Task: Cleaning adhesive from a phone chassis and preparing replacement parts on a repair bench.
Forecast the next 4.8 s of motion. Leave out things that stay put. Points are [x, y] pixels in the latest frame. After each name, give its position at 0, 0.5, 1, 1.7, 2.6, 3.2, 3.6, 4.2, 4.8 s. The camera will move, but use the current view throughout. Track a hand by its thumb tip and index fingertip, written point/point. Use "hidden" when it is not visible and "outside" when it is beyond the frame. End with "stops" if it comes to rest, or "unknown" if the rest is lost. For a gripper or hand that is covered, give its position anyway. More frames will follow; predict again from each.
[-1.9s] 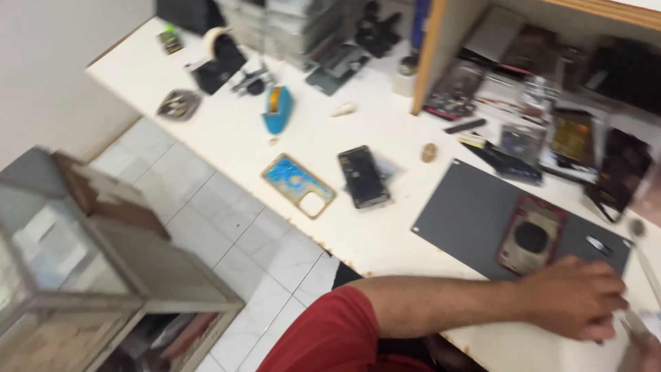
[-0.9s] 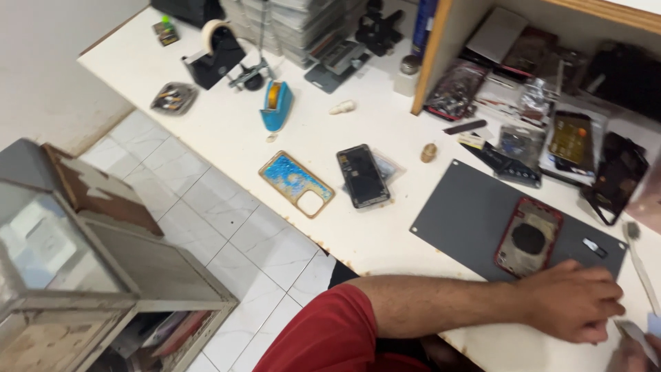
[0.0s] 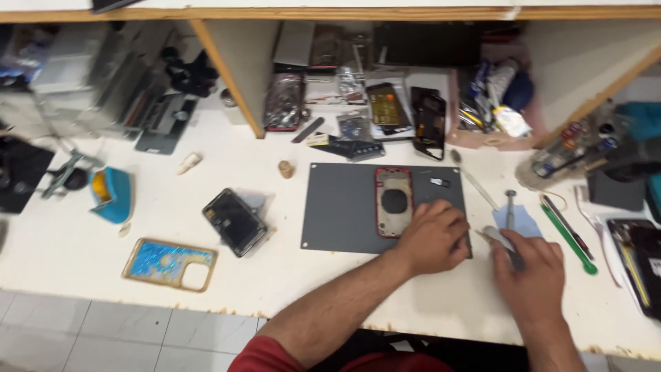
flat metal scraper tool: [500, 241] [506, 249] [517, 261] [525, 249] [427, 206] [412, 183] [409, 181] [407, 182] [401, 186]
left hand: [463, 243]/[464, 230] [466, 250]/[473, 231] [469, 257]/[476, 235] [471, 254]/[481, 234] [381, 211]/[380, 175] [395, 251]/[380, 170] stops
right hand: [499, 242]/[503, 231] [502, 250]/[506, 240] [512, 259]/[515, 250] [525, 249]/[524, 240] [428, 208]/[425, 197] [416, 187]/[412, 177] [411, 185]/[408, 177] [411, 187]/[404, 178] [404, 189]/[399, 179]

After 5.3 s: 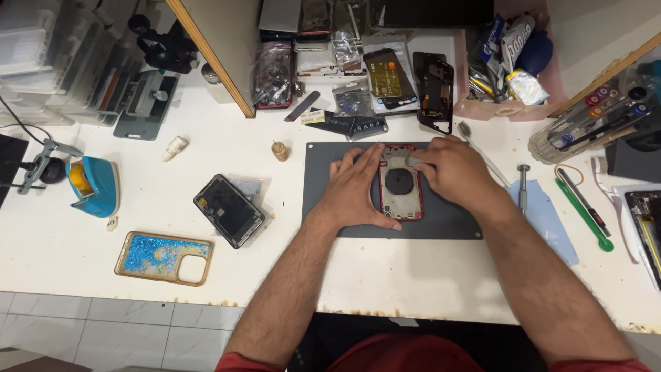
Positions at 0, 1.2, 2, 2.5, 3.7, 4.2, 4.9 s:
flat metal scraper tool: [416, 162] [405, 163] [411, 164] [405, 167] [429, 151] [519, 191] [524, 226]
left hand: [401, 230]/[381, 146] [401, 230]/[380, 147] [402, 231]/[381, 146] [401, 230]/[380, 146] [404, 234]/[380, 146] [422, 221]/[400, 160] [484, 243]/[483, 214]
right hand: [416, 167]/[413, 157] [407, 166]/[403, 157] [411, 169]/[406, 159] [407, 170]/[404, 161] [428, 154]/[423, 141] [520, 199]/[519, 181] [528, 235]/[519, 225]

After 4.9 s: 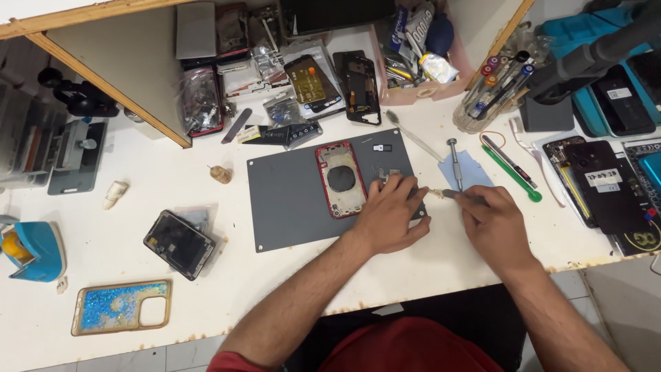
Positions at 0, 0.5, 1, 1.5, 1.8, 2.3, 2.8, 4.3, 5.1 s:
flat metal scraper tool: [462, 196] [463, 192] [461, 184] [462, 179] [463, 180] [461, 181] [465, 179] [386, 160] [386, 181]
white translucent parts sleeve: [195, 31] [195, 31] [195, 31] [195, 31] [193, 24] [202, 34] [194, 31] [348, 157] [333, 188]
left hand: [428, 220]/[424, 193] [427, 218]/[424, 191] [422, 216]/[420, 184] [231, 55]/[221, 51] [215, 60]/[200, 44] [187, 52]/[195, 52] [180, 36]/[184, 48] [377, 209]/[335, 141] [344, 220]/[357, 198]
right hand: [467, 204]/[457, 196] [465, 192]/[460, 182] [468, 184]/[461, 172] [470, 182]/[467, 171] [472, 180]/[469, 174] [470, 181]/[468, 175] [470, 180]/[471, 178] [360, 163]/[368, 159] [363, 173]/[348, 176]

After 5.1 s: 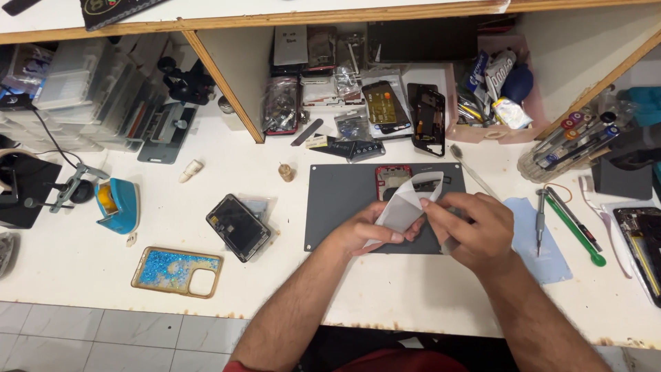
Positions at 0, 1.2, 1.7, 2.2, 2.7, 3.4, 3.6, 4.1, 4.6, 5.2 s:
flat metal scraper tool: [454, 212] [417, 159] hidden hidden hidden hidden hidden hidden hidden hidden
white translucent parts sleeve: [407, 207] [355, 166] [347, 161] stops
left hand: [401, 240]/[416, 223] [350, 169]/[349, 160] [339, 163]/[345, 159] [338, 162]/[344, 158] [340, 163]/[346, 159] [347, 161]/[350, 153] [345, 159]/[346, 153] [345, 161]/[351, 157] stops
right hand: [431, 200]/[418, 199] [407, 159]/[405, 156] [499, 87]/[515, 80] [464, 110]/[470, 71] [500, 78]/[504, 58] [370, 129]/[383, 133] [366, 125]/[366, 120] [383, 69]/[385, 52] [351, 68]/[350, 70] [333, 64]/[344, 62]

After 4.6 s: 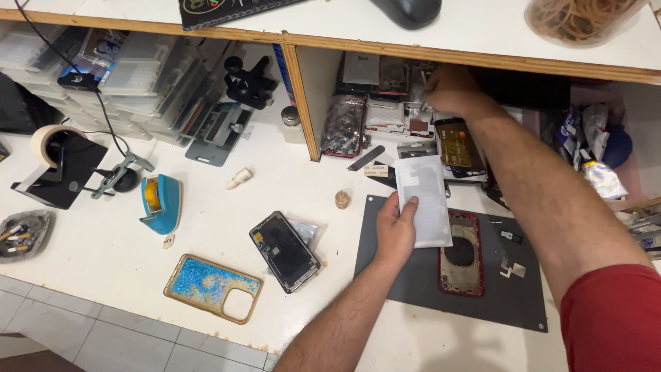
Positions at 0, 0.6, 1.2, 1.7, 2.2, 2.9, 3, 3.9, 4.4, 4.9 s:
white translucent parts sleeve: [423, 202] [424, 202] [426, 204] [425, 202] [424, 200] [422, 197] [422, 194] [383, 76] [369, 76] [374, 78]
grey-white flat part with printed marks: [362, 68] [362, 68] [357, 67] [370, 67] [383, 67] [361, 62] stops
left hand: [413, 199]/[419, 193] [413, 199]/[419, 193] [413, 200]/[420, 198] [416, 197]/[420, 199] [412, 197]/[419, 198] [409, 197]/[414, 190] [409, 196]/[412, 186] [414, 199]/[421, 193] [418, 201]/[425, 198] [431, 225]/[435, 209]
right hand: [426, 97]/[424, 99] [408, 90]/[419, 90] [369, 79]/[367, 73] [397, 60]/[398, 55] [406, 66]/[415, 56] [403, 101]/[413, 104] [408, 130]/[418, 131] [392, 73]/[400, 77] [390, 93]/[394, 95] [486, 242]/[487, 235]

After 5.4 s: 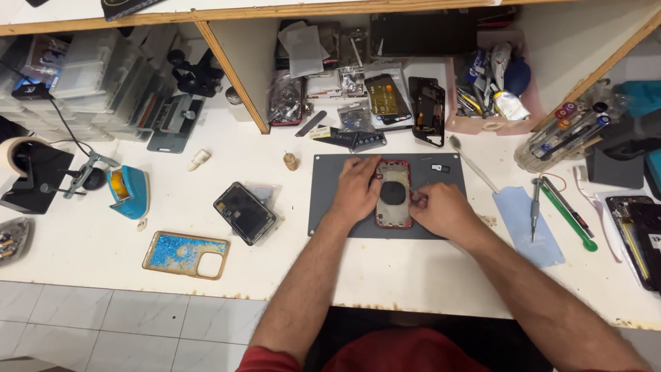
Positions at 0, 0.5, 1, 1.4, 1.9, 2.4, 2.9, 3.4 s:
flat metal scraper tool: [420, 199] [432, 177] [438, 171] stops
small tan dropper bottle: [291, 161] [296, 161] [300, 162] [369, 171] [380, 179] [385, 179] [386, 179] [296, 151]
left hand: [375, 177]/[380, 157] [291, 161]/[258, 136] [309, 162]/[296, 152] [374, 182]/[367, 164] [386, 183]/[387, 169] [390, 185]/[390, 174] [391, 183]/[391, 173] [311, 151]/[299, 140]
right hand: [411, 206]/[417, 200] [422, 182]/[428, 166] [434, 173]/[435, 158] stops

